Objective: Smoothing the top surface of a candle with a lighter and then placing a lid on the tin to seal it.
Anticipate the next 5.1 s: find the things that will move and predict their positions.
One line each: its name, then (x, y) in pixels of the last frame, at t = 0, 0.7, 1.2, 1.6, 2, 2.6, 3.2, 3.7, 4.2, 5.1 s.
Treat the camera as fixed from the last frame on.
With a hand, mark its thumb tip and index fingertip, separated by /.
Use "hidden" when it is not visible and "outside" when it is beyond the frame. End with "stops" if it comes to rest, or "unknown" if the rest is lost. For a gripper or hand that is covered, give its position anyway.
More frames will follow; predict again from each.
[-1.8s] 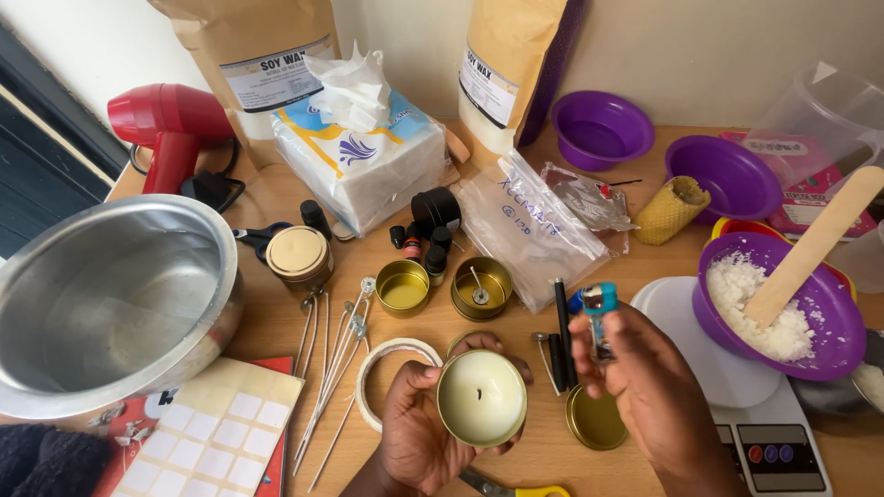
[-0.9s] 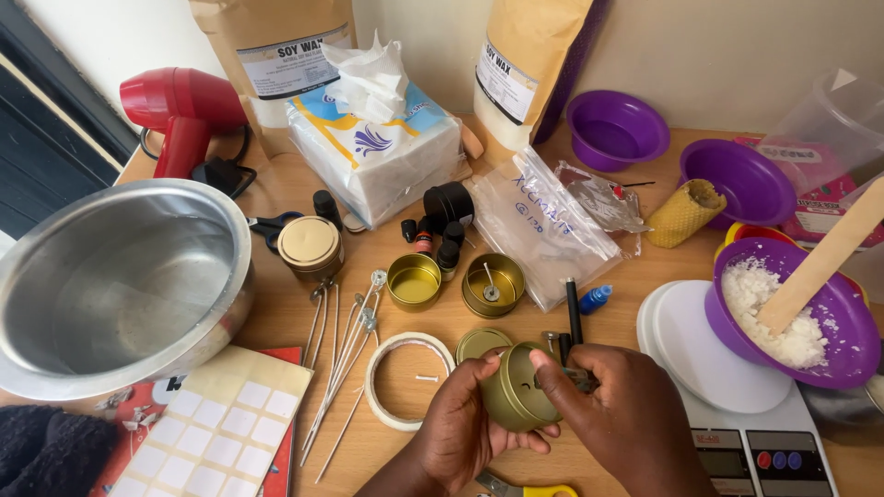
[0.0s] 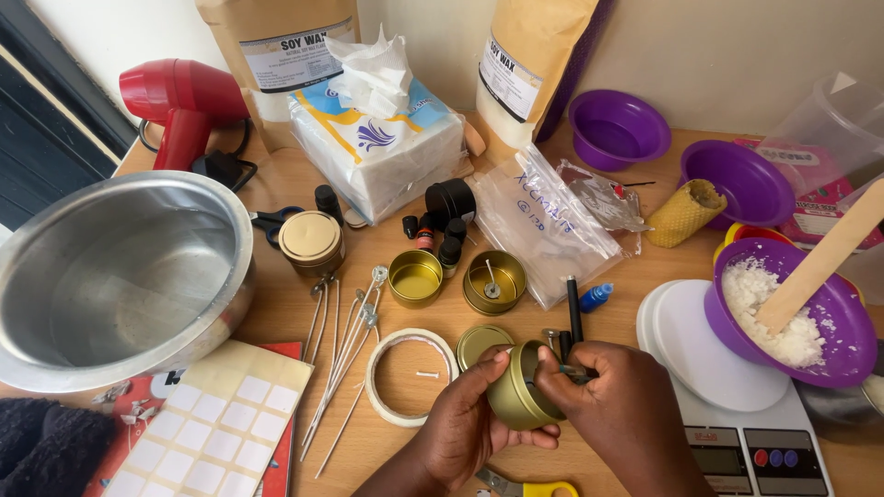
gold candle tin with white wax: (525, 388) (524, 383) (523, 379) (521, 376) (495, 390) (508, 396) (509, 390) (514, 393) (511, 394) (507, 390)
turquoise lighter: (569, 373) (558, 379) (565, 340) (578, 335) (574, 358) (547, 370) (541, 363) (528, 380) (541, 370) (538, 365)
left hand: (506, 353)/(534, 364) (504, 353)/(531, 361) (498, 350)/(525, 357) (493, 347)/(529, 357) (477, 345)/(520, 387) (484, 349)/(531, 386) (479, 348)/(528, 377) (484, 349)/(535, 388) (483, 351)/(534, 381) (479, 349)/(524, 382)
right hand: (541, 357)/(591, 397) (546, 357)/(574, 410) (578, 336)/(569, 366) (581, 351)/(570, 371) (589, 342)/(609, 391) (505, 368)/(582, 377) (501, 360)/(567, 382) (508, 338)/(548, 400) (491, 367)/(571, 392) (500, 364)/(560, 392)

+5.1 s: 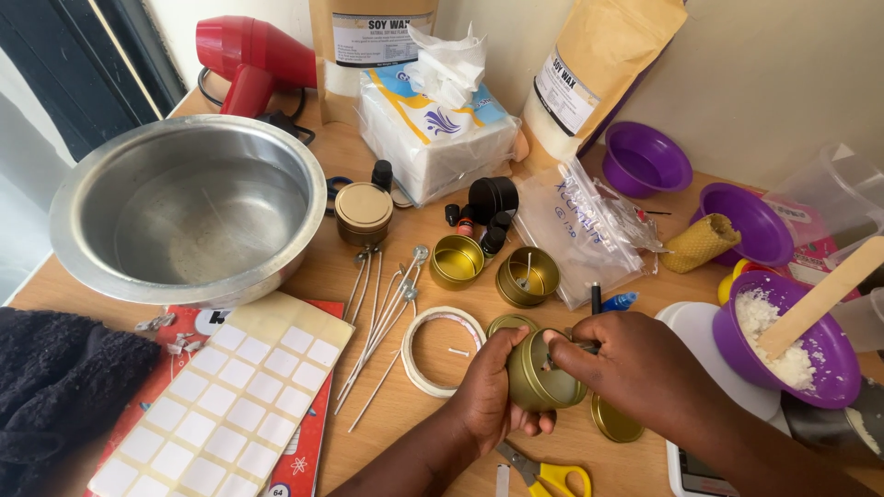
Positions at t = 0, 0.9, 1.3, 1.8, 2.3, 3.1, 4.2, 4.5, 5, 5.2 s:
gold candle tin with white wax: (546, 370) (549, 361) (541, 358) (532, 342) (540, 365) (537, 384) (553, 403) (546, 401) (550, 402) (561, 406)
turquoise lighter: (583, 347) (670, 346) (653, 340) (614, 332) (569, 322) stops
round gold tin lid: (617, 417) (617, 417) (617, 417) (617, 417) (617, 417) (617, 417) (625, 407) (580, 401) (593, 392) (634, 379)
left hand: (523, 329)/(561, 364) (517, 335)/(555, 329) (510, 317)/(559, 333) (526, 308)/(567, 322) (529, 320)/(566, 326) (579, 420)/(543, 338) (582, 446)/(565, 348) (582, 442)/(578, 358) (579, 441)/(565, 342) (559, 422)/(565, 326)
right hand: (549, 341)/(605, 371) (747, 299)/(636, 360) (697, 327)/(634, 346) (634, 384)/(648, 328) (547, 402)/(618, 335) (615, 381)/(585, 355) (607, 435)/(622, 373) (562, 435)/(578, 366) (576, 421)/(596, 350) (615, 400)/(639, 349)

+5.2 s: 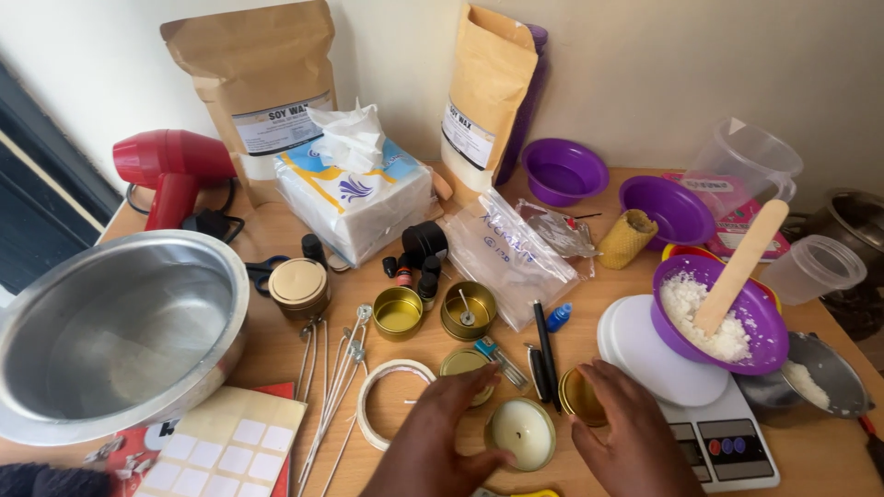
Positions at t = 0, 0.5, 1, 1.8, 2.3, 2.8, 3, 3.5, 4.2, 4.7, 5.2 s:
round gold tin lid: (467, 374) (471, 379) (511, 400) (518, 417) (516, 423) (523, 435) stops
left hand: (510, 462)/(496, 366) (481, 409)/(456, 354) (522, 445)/(487, 360) (524, 457)/(503, 370) (509, 476)/(507, 374) (520, 476)/(511, 376) (528, 468)/(503, 362) (515, 483)/(503, 366) (529, 474)/(504, 375) (528, 474)/(505, 376) (535, 483)/(503, 376)
right hand: (571, 421)/(582, 365) (562, 416)/(576, 361) (521, 453)/(529, 372) (511, 462)/(517, 386) (524, 465)/(514, 396) (522, 470)/(514, 404) (525, 471)/(519, 398) (530, 471)/(519, 396) (529, 471)/(519, 402) (531, 470)/(514, 410) (528, 476)/(512, 418)

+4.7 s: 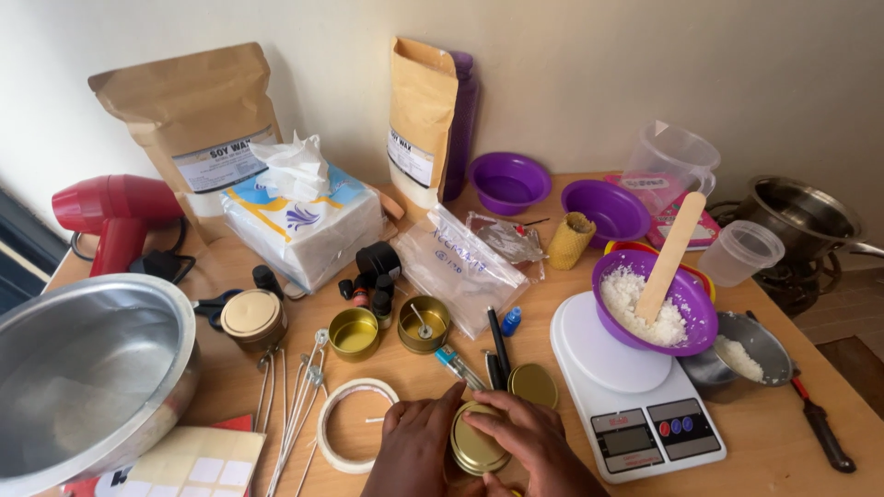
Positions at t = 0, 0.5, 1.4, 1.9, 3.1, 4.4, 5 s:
gold candle tin with white wax: (479, 447) (476, 447) (474, 442) (474, 447) (478, 449) (450, 385) (444, 404)
round gold tin lid: (481, 436) (478, 437) (480, 435) (479, 439) (479, 439) (449, 364) (443, 376)
left hand: (488, 477)/(460, 383) (493, 484)/(457, 383) (482, 475)/(458, 386) (491, 484)/(457, 385) (489, 485)/(454, 379) (424, 370)/(460, 354) (419, 368)/(458, 364)
right hand: (485, 471)/(466, 414) (485, 477)/(463, 422) (471, 475)/(450, 419) (468, 481)/(450, 423) (472, 484)/(466, 403) (458, 419)/(492, 339) (459, 422)/(466, 375)

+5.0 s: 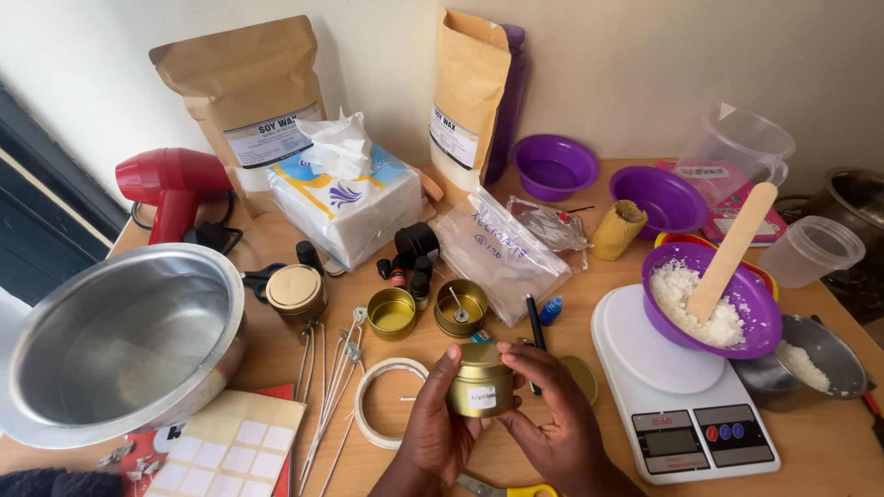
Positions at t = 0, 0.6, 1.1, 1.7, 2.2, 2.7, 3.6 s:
gold candle tin with white wax: (479, 387) (461, 396) (465, 394) (463, 388) stops
round gold tin lid: (479, 359) (459, 370) stops
black marker pen: (537, 335) (537, 335) (555, 322) (555, 424) (516, 446) (509, 447) (508, 449)
left hand: (455, 349)/(495, 348) (428, 358)/(470, 362) (432, 354)/(477, 363) (428, 351)/(455, 354) (433, 351)/(454, 374) (441, 354)/(459, 366) (442, 355)/(455, 371)
right hand: (494, 406)/(504, 359) (558, 371)/(553, 342) (554, 342)/(558, 355) (512, 403)/(513, 371) (481, 419)/(479, 413) stops

